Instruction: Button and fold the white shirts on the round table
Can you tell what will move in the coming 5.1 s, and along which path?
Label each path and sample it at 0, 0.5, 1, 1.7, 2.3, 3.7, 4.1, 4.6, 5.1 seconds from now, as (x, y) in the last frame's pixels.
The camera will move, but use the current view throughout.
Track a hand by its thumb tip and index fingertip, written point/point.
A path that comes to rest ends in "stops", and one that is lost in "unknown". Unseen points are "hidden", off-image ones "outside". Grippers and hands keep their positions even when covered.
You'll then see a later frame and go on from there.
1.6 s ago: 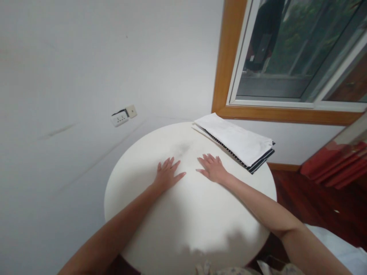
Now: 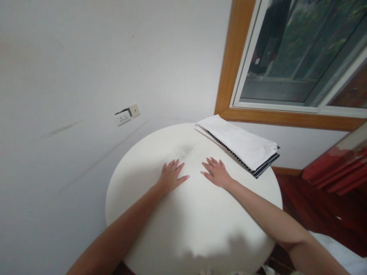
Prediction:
white button-up shirt: (239, 142) (239, 142) (239, 142) (240, 141) (233, 147) (192, 207) (191, 207) (187, 223) (187, 206)
left hand: (187, 177)/(184, 164) (187, 177)/(184, 164) (187, 177)/(184, 164) (187, 177)/(184, 165) (186, 174)/(183, 164) (171, 192)/(178, 194) (179, 196)/(187, 179) (174, 173)/(170, 178) (167, 130)/(166, 129)

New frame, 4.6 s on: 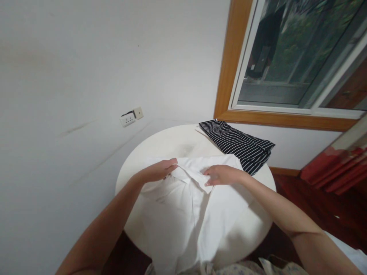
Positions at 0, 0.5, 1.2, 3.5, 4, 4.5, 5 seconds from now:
white button-up shirt: (190, 205) (191, 193) (190, 198) (196, 203) (197, 204) (192, 205) (193, 202)
left hand: (178, 165)/(174, 171) (171, 128)/(170, 128) (183, 158)/(182, 152) (189, 159)/(190, 157) stops
right hand: (206, 186)/(202, 176) (210, 135)/(207, 132) (197, 156)/(198, 151) unknown

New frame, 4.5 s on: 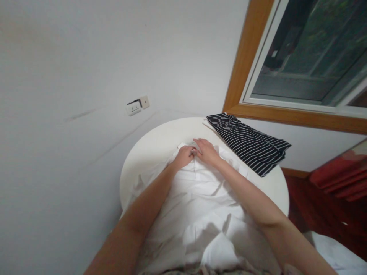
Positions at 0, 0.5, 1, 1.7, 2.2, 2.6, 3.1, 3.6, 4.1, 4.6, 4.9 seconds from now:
white button-up shirt: (196, 202) (197, 200) (196, 199) (196, 200) (196, 198) stops
left hand: (192, 155)/(196, 151) (194, 153)/(197, 150) (194, 154)/(197, 151) (198, 152)/(198, 152) (197, 148)/(195, 150) (197, 148)/(197, 149) (193, 148)/(196, 147) (197, 160)/(199, 157) (198, 160)/(197, 159) (198, 159)/(198, 159) (196, 157)/(198, 156)
right hand: (197, 149)/(194, 141) (201, 151)/(198, 151) (202, 152)/(200, 151) (201, 153)/(198, 152) (201, 150)/(199, 149) (200, 149)/(198, 149) (210, 140)/(207, 139) (213, 140)/(211, 138) (213, 140)/(211, 139) (212, 141)/(209, 140) (213, 140)/(210, 136)

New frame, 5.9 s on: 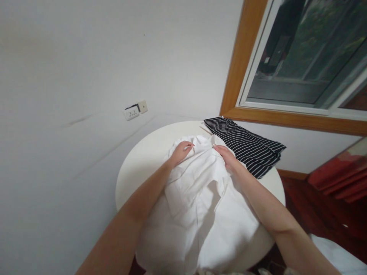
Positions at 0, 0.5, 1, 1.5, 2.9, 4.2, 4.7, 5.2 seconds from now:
white button-up shirt: (198, 200) (196, 198) (192, 195) (193, 196) (191, 189) stops
left hand: (192, 147)/(194, 147) (186, 145)/(184, 152) (126, 134)/(128, 133) (195, 163)/(197, 155) (188, 162)/(190, 160) (190, 165)/(193, 163) (193, 160)/(192, 163) (193, 160)/(192, 163)
right hand: (214, 146)/(212, 151) (204, 155)/(205, 162) (236, 140)/(236, 143) (196, 168)/(195, 159) (194, 167)/(194, 168) (196, 164)/(196, 163) stops

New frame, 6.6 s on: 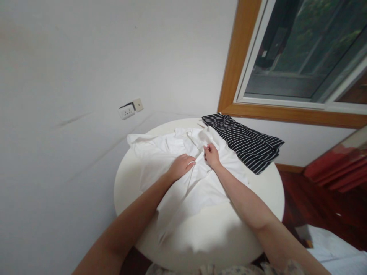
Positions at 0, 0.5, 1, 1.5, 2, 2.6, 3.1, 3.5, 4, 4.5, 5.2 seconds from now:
white button-up shirt: (189, 176) (189, 174) (189, 172) (187, 164) (188, 157) stops
left hand: (195, 164)/(196, 162) (194, 163)/(193, 163) (192, 161)/(188, 163) (182, 140)/(180, 145) (192, 153)/(196, 151) (196, 166)/(199, 164) (195, 163)/(198, 161) (195, 162)/(198, 161) (196, 163)/(201, 163) (196, 161)/(197, 163) unknown
right hand: (205, 146)/(205, 150) (203, 147)/(205, 151) (205, 146)/(206, 150) (191, 162)/(189, 164) (203, 157)/(202, 160) (203, 157)/(202, 161) (202, 158)/(200, 162) (202, 159)/(201, 163) (203, 160)/(205, 165) (203, 160)/(202, 163) (228, 150)/(230, 154)

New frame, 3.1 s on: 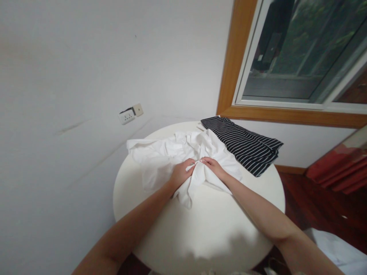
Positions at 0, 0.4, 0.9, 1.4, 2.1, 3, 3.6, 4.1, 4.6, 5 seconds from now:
white button-up shirt: (188, 159) (188, 159) (187, 159) (188, 160) (187, 161) (187, 165) (188, 166) (188, 170) (180, 167) (133, 79)
right hand: (201, 161)/(199, 165) (201, 162)/(200, 166) (202, 163)/(204, 168) (201, 163)/(201, 167) (226, 153)/(228, 157) (206, 164)/(212, 147) (206, 166)/(205, 160) (198, 168)/(194, 162) (199, 173)/(193, 164) (201, 165)/(197, 157)

